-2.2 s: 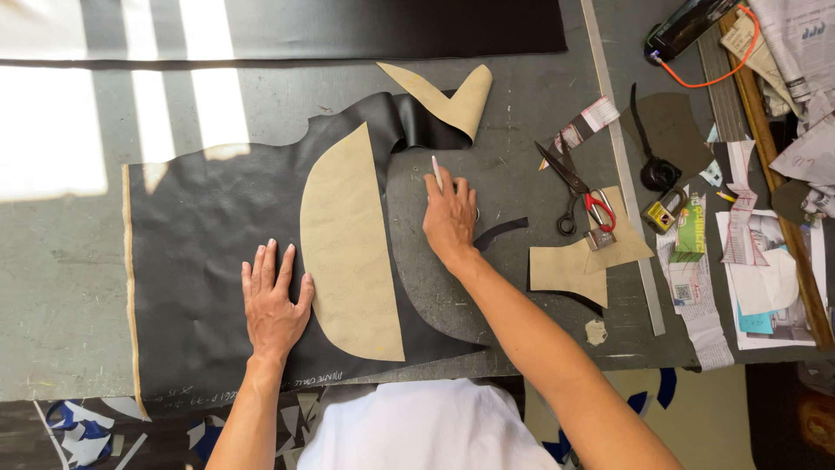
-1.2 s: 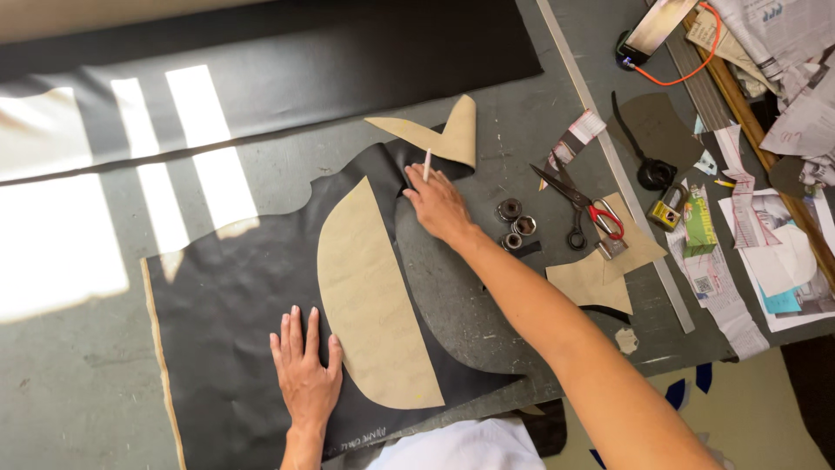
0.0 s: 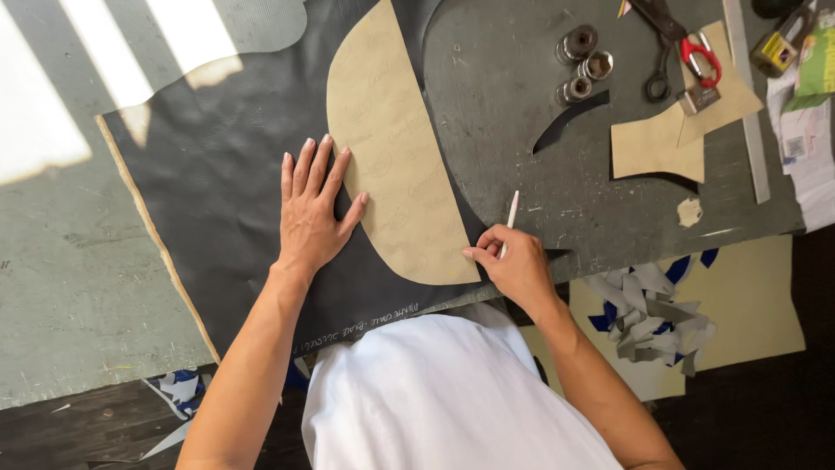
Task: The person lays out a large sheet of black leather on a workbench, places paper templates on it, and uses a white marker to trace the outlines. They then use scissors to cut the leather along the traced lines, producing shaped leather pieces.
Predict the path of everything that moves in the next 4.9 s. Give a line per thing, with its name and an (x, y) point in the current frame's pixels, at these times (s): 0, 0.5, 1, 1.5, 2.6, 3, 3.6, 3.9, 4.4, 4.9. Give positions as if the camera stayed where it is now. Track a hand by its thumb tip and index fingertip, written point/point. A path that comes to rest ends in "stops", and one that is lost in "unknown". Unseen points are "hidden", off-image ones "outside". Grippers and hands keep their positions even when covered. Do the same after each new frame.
white marker pen: (510, 219) (506, 214) (626, 27) (663, 19) (713, 99) (437, 151) (623, 33) (628, 6) outside (442, 118)
open silver padlock: (698, 94) (698, 94) (698, 94) (698, 94) (626, 102) (407, 171) (420, 167) stops
dark metal socket: (578, 43) (578, 43) (578, 43) (578, 43) (578, 43) (578, 43) (578, 42) (581, 38) (420, 24) (372, 46)
wide chrome socket: (596, 67) (596, 67) (596, 67) (596, 67) (596, 67) (596, 67) (585, 66) (536, 59) (441, 43) (441, 168)
small chrome socket: (574, 90) (574, 90) (574, 90) (574, 90) (574, 90) (574, 90) (578, 89) (579, 89) (437, 80) (443, 204)
left hand: (364, 197)/(346, 150) (366, 195)/(347, 147) (354, 190)/(335, 150) (354, 190)/(333, 150) (359, 190)/(338, 148) (368, 193)/(347, 149) (296, 178)/(285, 160) (197, 285)/(177, 272) (209, 302)/(189, 296) (206, 286)/(175, 279)
right hand: (467, 252)/(482, 249) (464, 256)/(480, 250) (540, 61)/(599, 26) (598, 46)/(618, 26) (613, 130)/(636, 116) (392, 194)/(414, 157) (570, 66)/(611, 26) (583, 49)/(603, 16) (437, 45)/(437, 14) (427, 172)/(428, 141)

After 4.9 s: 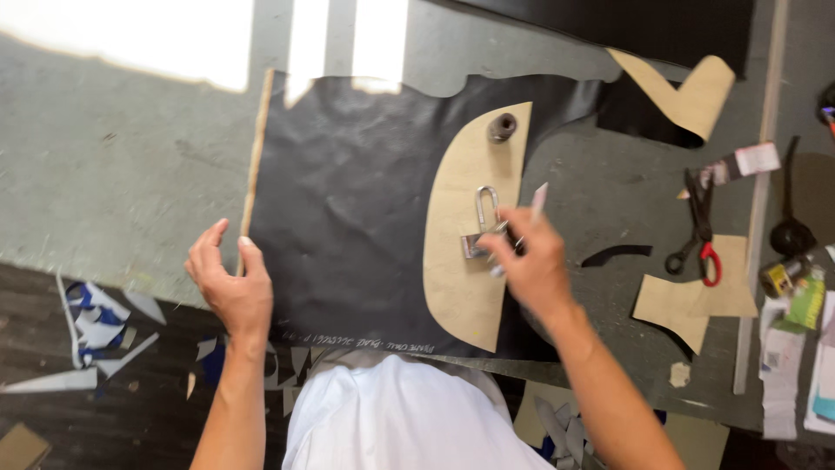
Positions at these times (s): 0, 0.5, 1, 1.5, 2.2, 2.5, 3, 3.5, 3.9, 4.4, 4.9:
white marker pen: (538, 204) (558, 269) (623, 262) (628, 290) (617, 292) stops
wide chrome socket: (513, 240) (481, 282) stops
small chrome socket: (498, 269) (534, 281) (568, 293) stops
red and black scissors: (701, 228) (701, 228) (701, 228) (701, 228) (685, 229) (683, 226) (684, 229) (680, 231) (679, 232) (707, 251) (509, 426)
small flared beige template: (724, 281) (724, 281) (724, 281) (724, 281) (724, 281) (724, 281) (749, 288) (723, 319) stops
left hand: (250, 240)/(230, 221) (463, 253)/(465, 225) (465, 259)/(459, 229) (452, 248)/(446, 217) (441, 194)/(427, 167) (476, 151)/(465, 109) (480, 146)/(479, 116) (478, 144)/(477, 110) (446, 178)/(432, 143) (456, 280)/(453, 251) (454, 309)/(476, 267)
right hand: (488, 238)/(500, 215) (491, 288)/(520, 252) (556, 274)/(562, 260) (600, 294)/(603, 282) (630, 247)/(657, 228) (651, 244)/(681, 232) (670, 238)/(700, 210) (666, 266)/(690, 229) (665, 261)/(687, 223) (702, 280)/(726, 242) outside/(491, 456)

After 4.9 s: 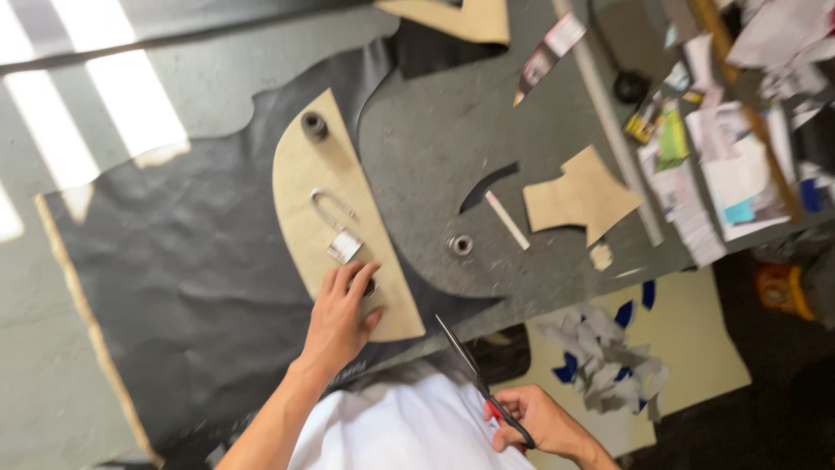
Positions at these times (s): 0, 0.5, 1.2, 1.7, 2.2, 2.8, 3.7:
red and black scissors: (484, 388) (457, 403) (459, 404) (452, 393) (442, 374) (433, 359) (438, 358)
left hand: (380, 312)/(375, 264) (393, 323)/(389, 275) (395, 326)/(396, 274) (394, 327)/(393, 274) (391, 320)/(392, 275) (388, 317)/(390, 276) (386, 320)/(382, 282)
right hand: (491, 441)/(490, 420) (456, 453)/(455, 430) (446, 450)/(455, 430) (437, 436)/(449, 415) (424, 417)/(439, 399) (417, 406)/(434, 389) (421, 391)/(437, 379)

